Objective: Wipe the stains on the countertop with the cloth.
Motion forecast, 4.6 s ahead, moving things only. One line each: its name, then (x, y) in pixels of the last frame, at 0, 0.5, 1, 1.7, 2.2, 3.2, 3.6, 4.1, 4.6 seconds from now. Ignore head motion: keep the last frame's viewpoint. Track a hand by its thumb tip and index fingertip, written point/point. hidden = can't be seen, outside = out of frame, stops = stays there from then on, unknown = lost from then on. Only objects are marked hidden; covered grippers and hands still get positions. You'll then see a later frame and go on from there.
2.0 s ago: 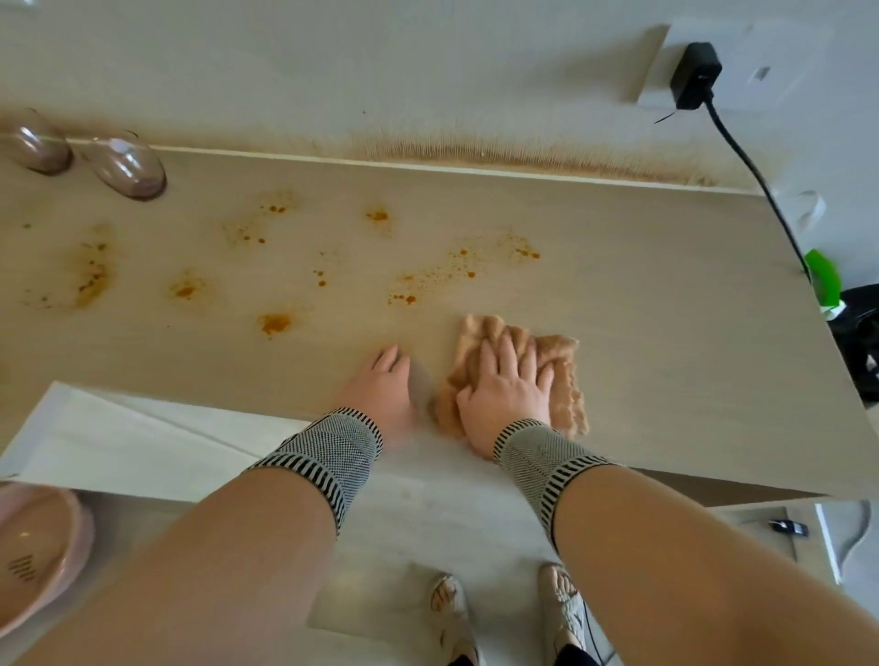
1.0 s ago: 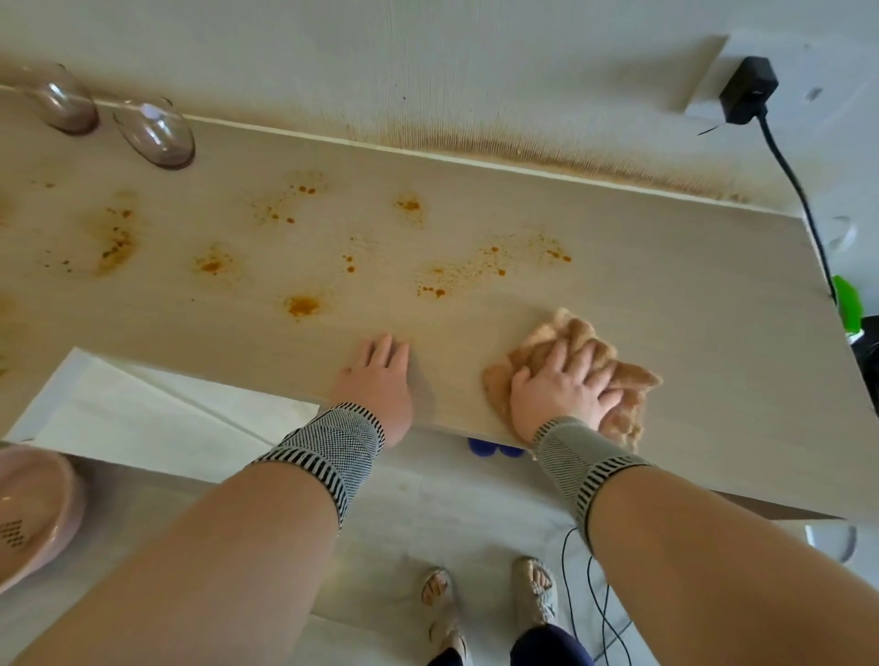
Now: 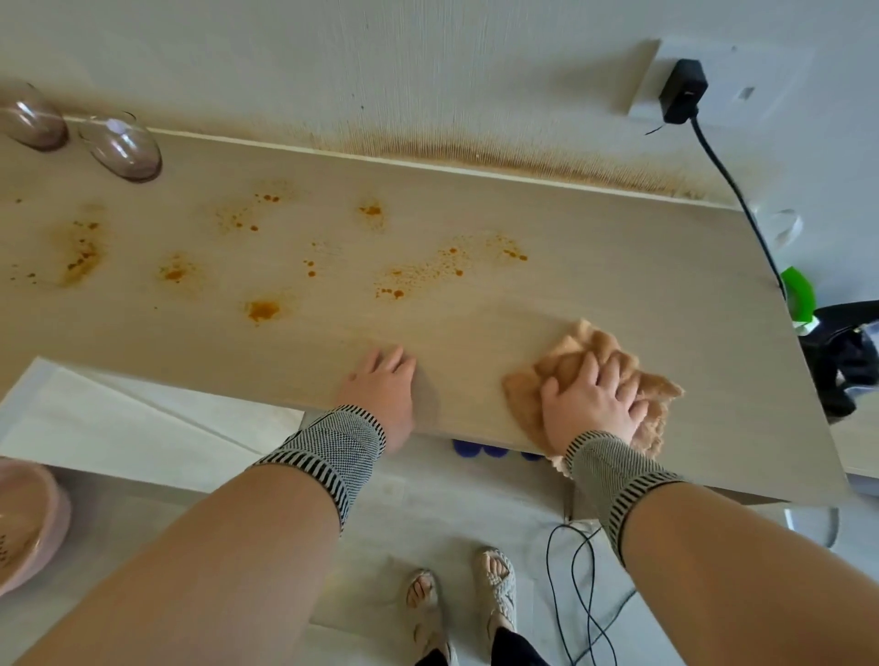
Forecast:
tan cleaning cloth: (591, 391) (595, 388) (576, 366) (568, 332) (547, 316) (505, 314) (511, 314) (530, 313) (535, 286)
left hand: (393, 401)/(410, 347) (424, 388)/(435, 336) (440, 373)/(430, 325) (431, 358)/(427, 319) (436, 344)/(424, 312) (416, 327)/(386, 282) (409, 325)/(387, 283) (401, 312)/(386, 282) (405, 289)/(383, 252)
right hand: (554, 379)/(591, 355) (558, 375)/(595, 343) (545, 353)/(561, 322) (534, 322)/(553, 288) (514, 310)/(534, 274) (473, 316)/(475, 277) (481, 307)/(498, 278) (499, 301)/(529, 275) (503, 272)/(530, 247)

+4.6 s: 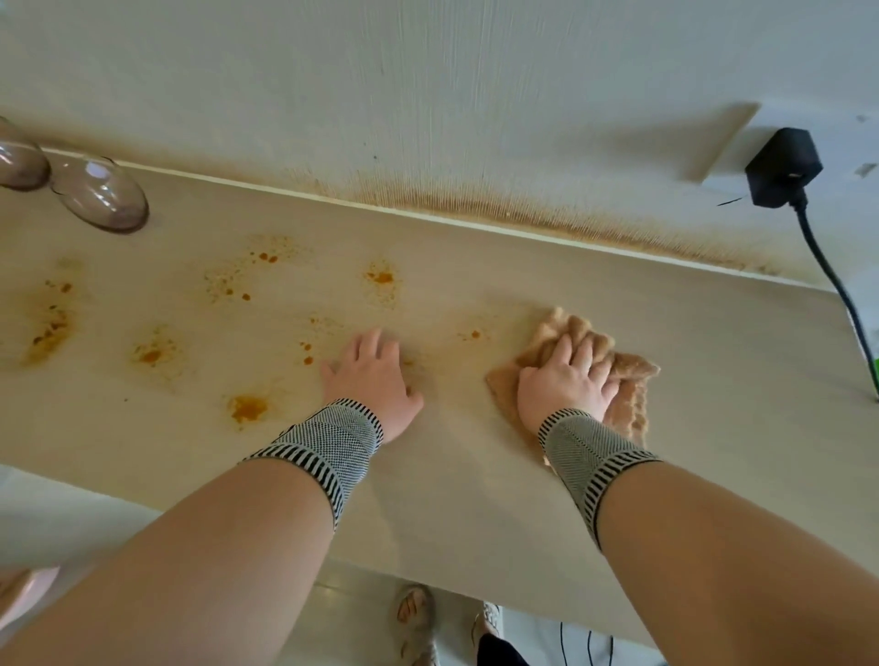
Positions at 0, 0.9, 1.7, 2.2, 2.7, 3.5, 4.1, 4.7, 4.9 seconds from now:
tan cleaning cloth: (573, 384) (582, 367) (493, 368) (528, 343) (504, 331) (541, 332) (532, 327) (514, 306) (449, 305)
left hand: (417, 385)/(393, 334) (411, 370)/(393, 330) (405, 373)/(392, 333) (406, 358)/(389, 330) (409, 341)/(397, 299) (406, 316)/(398, 274) (398, 303)/(391, 265) (395, 300)/(391, 268) (394, 296)/(389, 265)
right hand: (535, 367)/(567, 332) (552, 343)/(587, 318) (454, 366)/(443, 321) (495, 333)/(510, 289) (475, 315)/(483, 279) (515, 317)/(539, 284) (503, 303)/(543, 276) (481, 287)/(510, 259) (416, 299)/(409, 265)

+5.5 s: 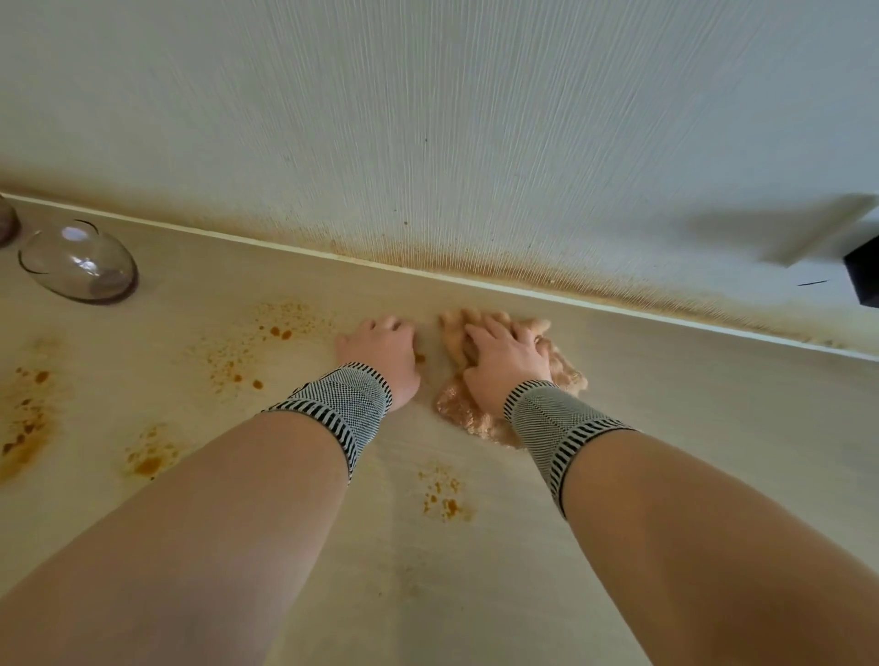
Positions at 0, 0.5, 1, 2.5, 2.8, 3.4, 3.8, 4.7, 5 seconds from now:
tan cleaning cloth: (505, 373) (493, 353) (512, 369) (513, 431) (587, 452) (575, 468) (595, 500) (560, 545) (494, 562)
left hand: (417, 365)/(413, 330) (410, 365)/(413, 321) (407, 387)/(402, 342) (396, 446)/(394, 384) (394, 445)/(393, 382) (385, 489)/(387, 426) (402, 544)/(387, 472) (373, 568)/(378, 489) (345, 599)/(357, 513)
right hand: (476, 361)/(470, 318) (459, 345)/(453, 299) (466, 365)/(468, 316) (467, 428)/(469, 375) (550, 441)/(571, 392) (528, 465)/(551, 411) (555, 494)/(576, 438) (526, 536)/(506, 478) (446, 561)/(441, 491)

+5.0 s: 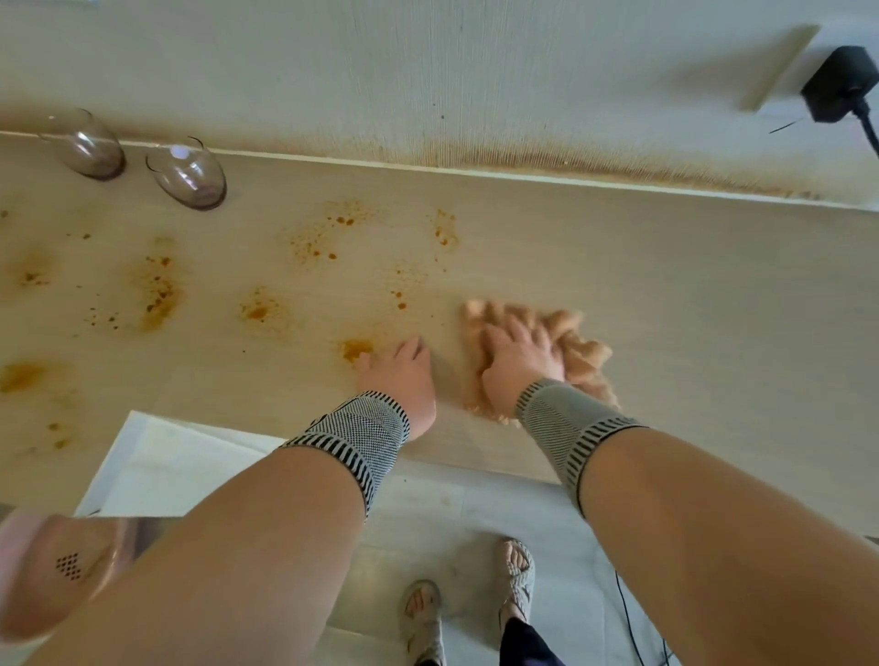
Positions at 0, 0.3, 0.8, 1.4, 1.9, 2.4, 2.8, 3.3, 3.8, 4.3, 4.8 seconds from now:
tan cleaning cloth: (534, 360) (597, 363) (609, 375) (587, 389) (606, 412) (576, 424) (466, 437) (447, 433) (576, 433) (713, 443) (645, 428)
left hand: (421, 391)/(424, 336) (421, 394)/(425, 337) (419, 393)/(424, 334) (409, 419)/(413, 359) (408, 414)/(411, 361) (389, 424)/(391, 376) (386, 430)/(392, 385) (395, 427)/(400, 376) (449, 444)/(451, 392) (500, 444)/(490, 387) (463, 440)/(444, 381)
right hand: (497, 360)/(488, 317) (559, 355)/(580, 320) (574, 369)/(587, 331) (545, 384)/(576, 348) (564, 404)/(602, 368) (534, 413)/(571, 379) (422, 455)/(431, 387) (395, 447)/(397, 382) (513, 434)/(539, 381) (664, 427)/(703, 398) (596, 418)/(633, 383)

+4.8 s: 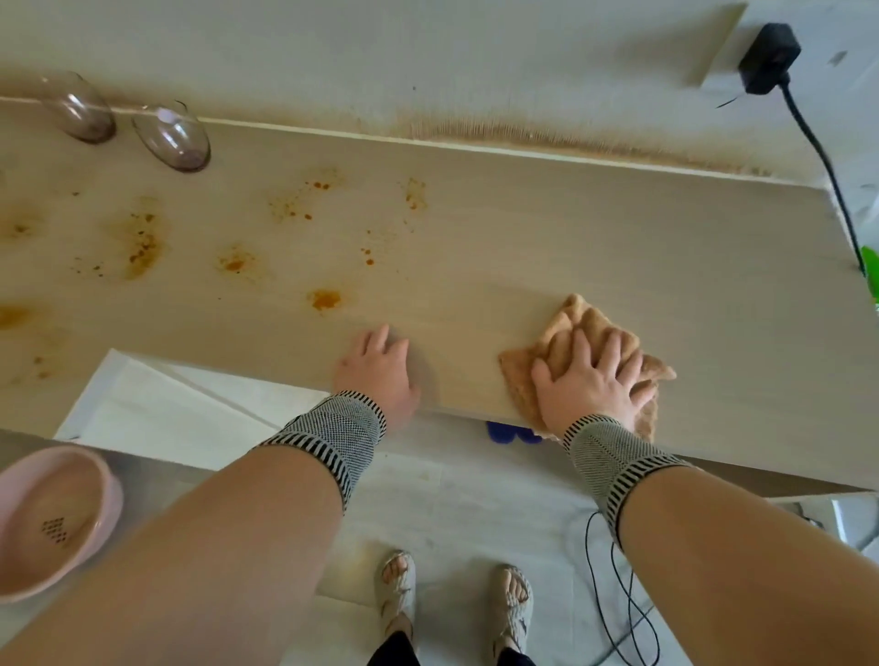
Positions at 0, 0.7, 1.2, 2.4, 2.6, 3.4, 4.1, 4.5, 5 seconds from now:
tan cleaning cloth: (584, 372) (341, 348) (414, 343) (409, 362) (431, 366) (487, 325) (450, 319) (433, 281) (434, 329)
left hand: (416, 380)/(402, 329) (273, 356)/(268, 317) (263, 361)/(266, 312) (326, 370)/(306, 321) (325, 369)/(308, 325) (309, 350)/(302, 357) (349, 310)/(345, 286) (384, 269)/(392, 264) (368, 313)/(354, 287)
right hand: (539, 362)/(576, 334) (281, 356)/(304, 310) (361, 336)/(407, 306) (362, 377)/(359, 324) (395, 365)/(392, 324) (439, 317)/(471, 282) (422, 299)/(409, 283) (444, 241)/(403, 254) (501, 265)/(512, 251)

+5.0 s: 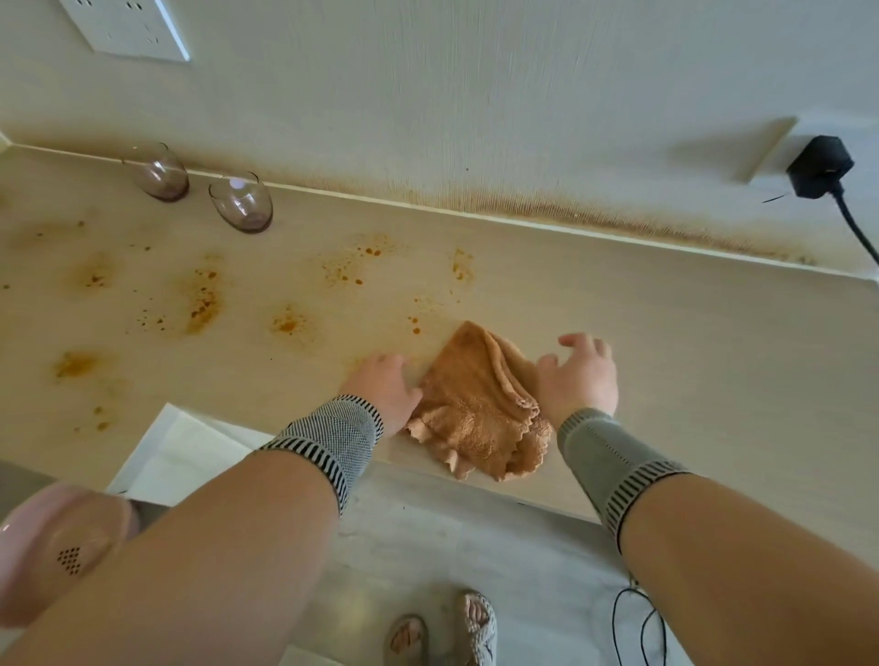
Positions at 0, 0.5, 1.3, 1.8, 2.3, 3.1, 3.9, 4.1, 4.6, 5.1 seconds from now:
tan cleaning cloth: (481, 405) (527, 411) (523, 394) (552, 388) (556, 373) (460, 357) (522, 362) (496, 346) (518, 355) (465, 346)
left hand: (418, 387)/(404, 357) (394, 428)/(376, 370) (377, 426)/(373, 374) (369, 411)/(371, 375) (372, 367)/(378, 328) (371, 348)/(389, 313) (368, 334)/(384, 304) (368, 331)/(380, 306) (371, 325)/(386, 293) (370, 324)/(386, 307)
right hand: (553, 350)/(563, 334) (489, 395)/(523, 366) (479, 366)/(517, 335) (509, 359)/(548, 335) (521, 350)/(559, 321) (432, 345)/(440, 299) (498, 334)/(514, 307) (471, 318)/(487, 289) (499, 320)/(533, 306) (434, 335)/(429, 311)

